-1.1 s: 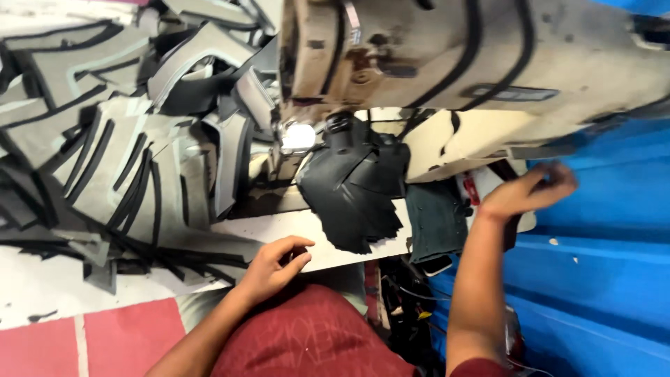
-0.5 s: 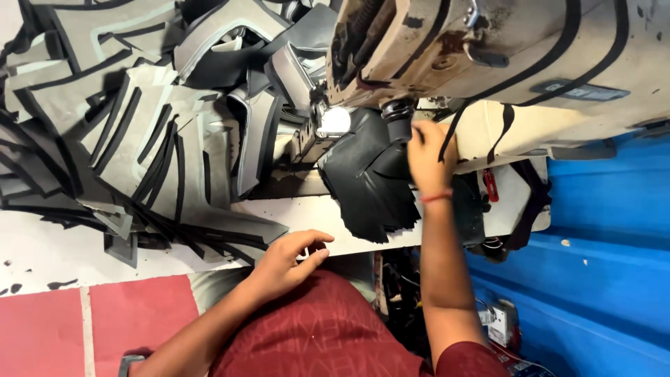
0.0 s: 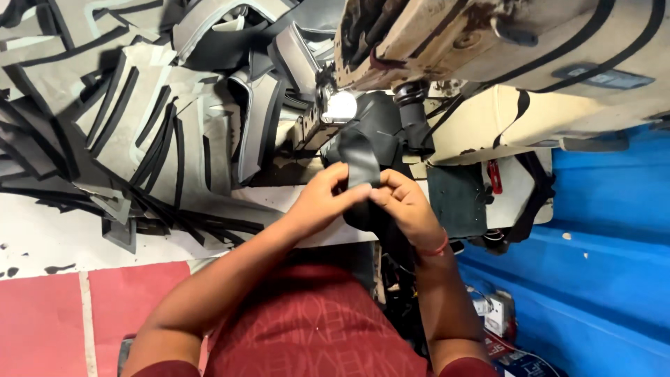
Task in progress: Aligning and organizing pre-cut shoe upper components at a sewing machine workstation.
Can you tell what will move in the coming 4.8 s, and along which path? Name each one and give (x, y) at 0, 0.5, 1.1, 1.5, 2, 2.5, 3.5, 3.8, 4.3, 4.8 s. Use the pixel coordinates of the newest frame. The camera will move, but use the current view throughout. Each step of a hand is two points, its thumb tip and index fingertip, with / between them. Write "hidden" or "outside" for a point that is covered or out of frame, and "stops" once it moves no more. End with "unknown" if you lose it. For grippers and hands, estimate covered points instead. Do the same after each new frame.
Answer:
black leather shoe piece: (360, 170) (363, 169) (309, 229) (328, 289) (306, 262) hidden hidden hidden hidden hidden
grey L-shaped shoe panel with black trim: (217, 188) (217, 188) (217, 188) (217, 210) (270, 201) (240, 179) (279, 207) (311, 200) (309, 185) (316, 141)
left hand: (361, 187)/(365, 181) (361, 167)/(350, 123) (306, 244)/(311, 239) (314, 326)/(311, 317) (276, 252)/(292, 253) (216, 196)/(242, 184) (255, 155)/(268, 149) (312, 150)/(308, 127) (302, 125)/(296, 107) (314, 173)/(312, 156)
right hand: (378, 192)/(368, 184) (370, 177)/(378, 162) (287, 204)/(286, 194) (241, 235)/(234, 214) (289, 198)/(277, 179) (284, 232)/(269, 213) (314, 228)/(314, 229) (335, 232)/(333, 239) (336, 216)/(336, 227) (352, 162)/(353, 172)

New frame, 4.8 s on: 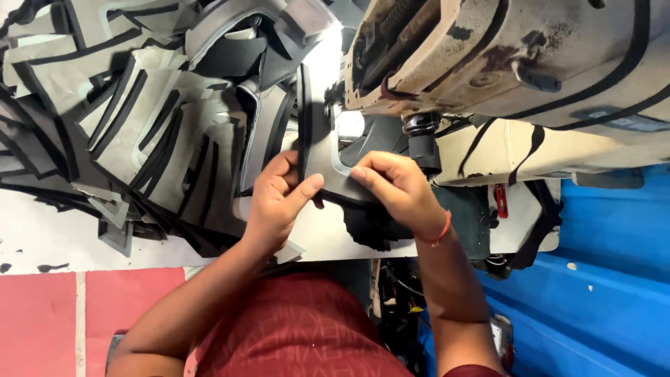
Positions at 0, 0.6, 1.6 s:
grey L-shaped shoe panel with black trim: (321, 149) (312, 140) (302, 60)
left hand: (318, 181)/(317, 163) (297, 171)/(295, 169) (288, 80)/(286, 83)
right hand: (356, 172)/(357, 182) (327, 150)/(324, 162) (345, 183)/(352, 173)

